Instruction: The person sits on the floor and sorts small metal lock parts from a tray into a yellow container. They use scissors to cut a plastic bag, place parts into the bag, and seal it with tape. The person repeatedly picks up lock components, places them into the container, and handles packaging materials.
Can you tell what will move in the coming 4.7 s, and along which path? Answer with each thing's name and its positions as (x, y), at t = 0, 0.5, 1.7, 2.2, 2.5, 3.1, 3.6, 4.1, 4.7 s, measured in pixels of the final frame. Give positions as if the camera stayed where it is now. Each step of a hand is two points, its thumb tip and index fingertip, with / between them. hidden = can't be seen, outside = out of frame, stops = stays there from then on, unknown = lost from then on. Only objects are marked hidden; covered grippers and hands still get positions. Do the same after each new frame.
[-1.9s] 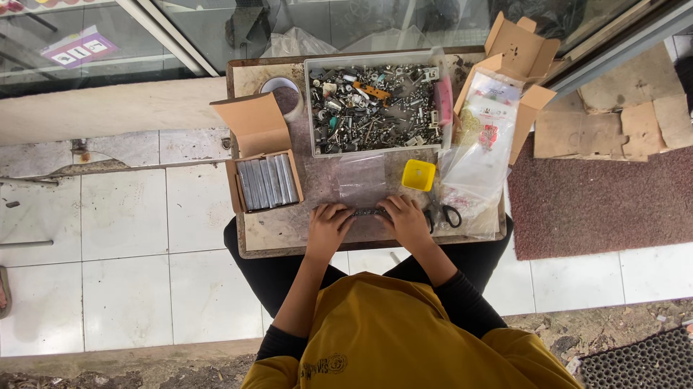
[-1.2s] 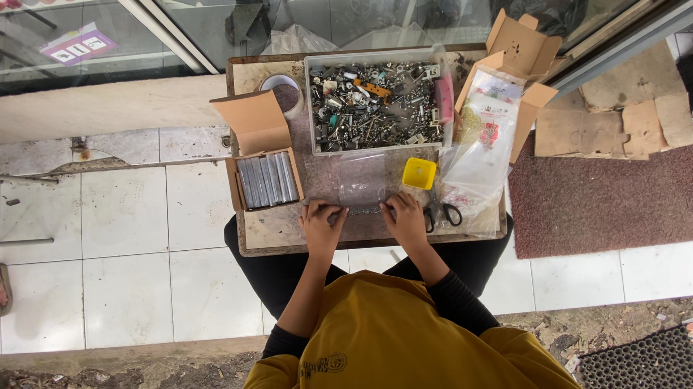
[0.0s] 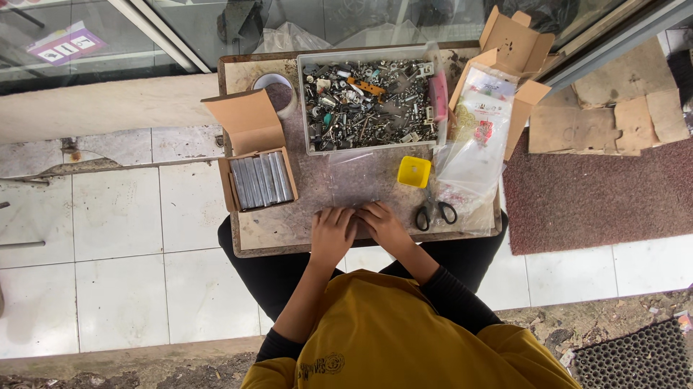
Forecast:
left hand: (357, 222)/(354, 211) (349, 219)/(345, 213) (334, 207)/(330, 213) (354, 221)/(355, 200) (354, 219)/(354, 207) (351, 219)/(346, 207) (352, 219)/(348, 215) (348, 212)/(346, 210) (342, 208)/(339, 208)
right hand: (359, 218)/(355, 213) (366, 219)/(363, 208) (351, 218)/(350, 212) (357, 213)/(356, 209) (368, 215)/(366, 207) (370, 214)/(369, 206) (368, 215)/(367, 210) (370, 210)/(370, 203) (375, 201)/(376, 197)

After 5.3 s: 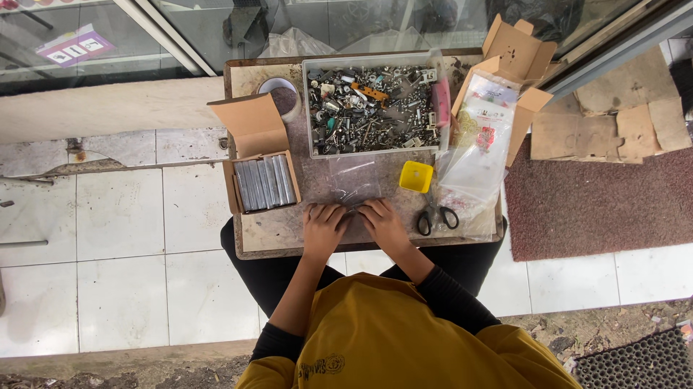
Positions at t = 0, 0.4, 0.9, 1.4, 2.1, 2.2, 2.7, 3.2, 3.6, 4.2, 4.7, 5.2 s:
left hand: (350, 215)/(346, 210) (346, 206)/(342, 204) (345, 199)/(334, 200) (352, 210)/(354, 176) (348, 196)/(352, 179) (352, 203)/(352, 193) (346, 205)/(348, 201) (344, 205)/(342, 205) (341, 201)/(333, 205) (347, 213)/(344, 199) (355, 215)/(349, 186) (350, 210)/(347, 206)
right hand: (362, 211)/(361, 209) (365, 207)/(366, 198) (356, 205)/(353, 199) (358, 202)/(354, 198) (372, 203)/(368, 195) (374, 204)/(370, 199) (364, 205)/(362, 197) (364, 202)/(361, 200) (373, 200)/(365, 196) (354, 206)/(351, 204) (357, 206)/(355, 201) (361, 209)/(358, 203)

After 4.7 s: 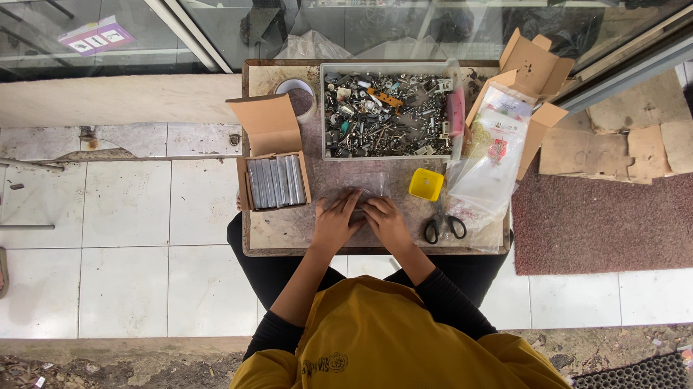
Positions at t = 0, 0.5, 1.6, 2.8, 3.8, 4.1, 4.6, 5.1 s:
roll of clear tape: (295, 100) (295, 100) (295, 100) (295, 100) (295, 100) (295, 100) (295, 100) (291, 83)
left hand: (363, 219)/(360, 190) (359, 213)/(356, 209) (354, 202)/(344, 202) (358, 207)/(353, 201) (360, 205)/(354, 202) (360, 209)/(357, 200) (319, 205)/(313, 197) (312, 228)/(309, 223)
right hand: (366, 210)/(364, 205) (371, 213)/(368, 207) (364, 213)/(362, 211) (374, 203)/(373, 199) (373, 195)/(370, 189) (393, 193)/(389, 186) (355, 155)/(352, 152) (308, 89)/(303, 82)

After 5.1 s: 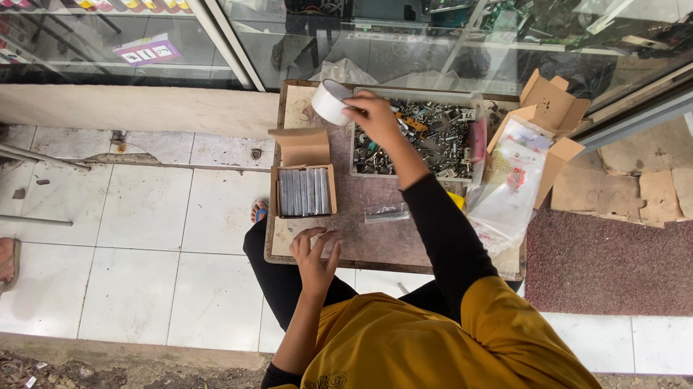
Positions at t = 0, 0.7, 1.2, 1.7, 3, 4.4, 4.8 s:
roll of clear tape: (331, 103) (394, 222) (376, 204) (376, 202) (362, 207) (337, 165) (343, 174)
left hand: (338, 239)/(336, 233) (401, 247)/(389, 201) (366, 216)/(360, 218) (364, 214)/(364, 217) (353, 227)/(354, 236) (327, 202)/(328, 204) (335, 208)/(335, 210)
right hand: (345, 110)/(341, 103) (411, 215)/(403, 214) (380, 209)/(380, 208) (376, 208)/(375, 207) (358, 229)/(356, 189) (332, 183)/(325, 150) (353, 198)/(341, 157)

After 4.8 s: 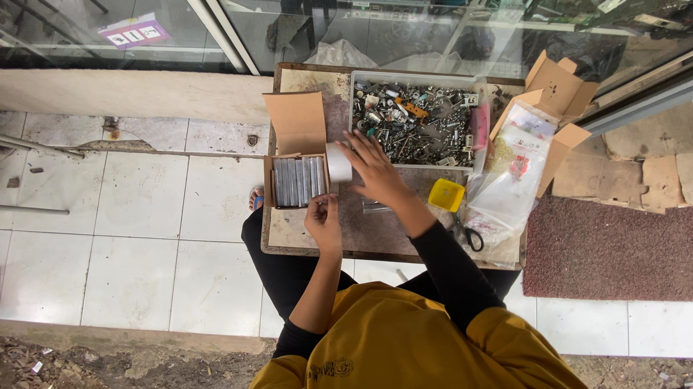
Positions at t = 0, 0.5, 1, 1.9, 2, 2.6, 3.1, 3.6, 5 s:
roll of clear tape: (339, 161) (342, 171) (339, 159) (336, 137) stops
black-handled scissors: (463, 233) (463, 233) (463, 233) (463, 233) (463, 233) (463, 233) (466, 231) (484, 230) (361, 165)
left hand: (331, 196)/(331, 198) (338, 202)/(340, 203) (334, 196)/(337, 195) (324, 163)/(322, 167) (325, 166)/(324, 170) stops
right hand: (349, 186)/(336, 144) (347, 190)/(338, 170) (341, 179)/(335, 147) (341, 155)/(335, 125) (340, 154)/(336, 125) (431, 215)/(435, 200) (450, 247)/(470, 228) (474, 240)/(484, 219) (363, 173)/(367, 175)

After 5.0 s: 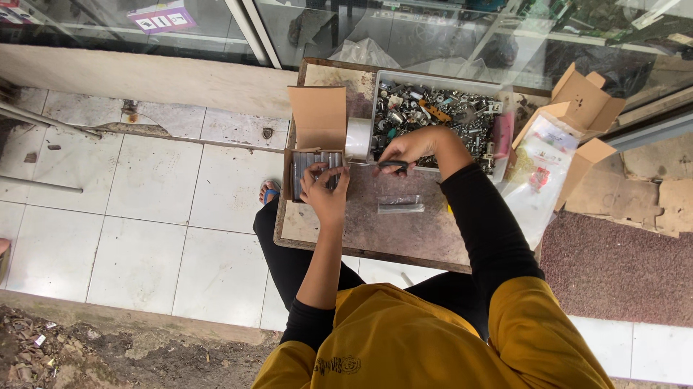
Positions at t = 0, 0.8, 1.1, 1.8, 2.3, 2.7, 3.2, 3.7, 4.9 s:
black-handled scissors: (384, 165) (380, 166) (380, 167) (423, 237) (459, 237) stops
cut strip of clear tape: hidden hidden (343, 170) (350, 204) (400, 229) (400, 233) hidden hidden hidden
left hand: (344, 168)/(344, 172) (345, 170)/(343, 171) (343, 169)/(342, 170) (347, 208)/(357, 205) (390, 240)/(398, 228) (393, 242)/(401, 232) (395, 211)/(393, 199) (390, 205)/(388, 203) (393, 218)/(394, 221)
right hand: (382, 174)/(386, 176) (376, 173)/(381, 176) (376, 176)/(375, 176) (430, 247)/(421, 222) (413, 233)/(409, 224) (404, 231)/(403, 228) (413, 218)/(412, 213) (409, 219)/(408, 216) (414, 210)/(411, 206)

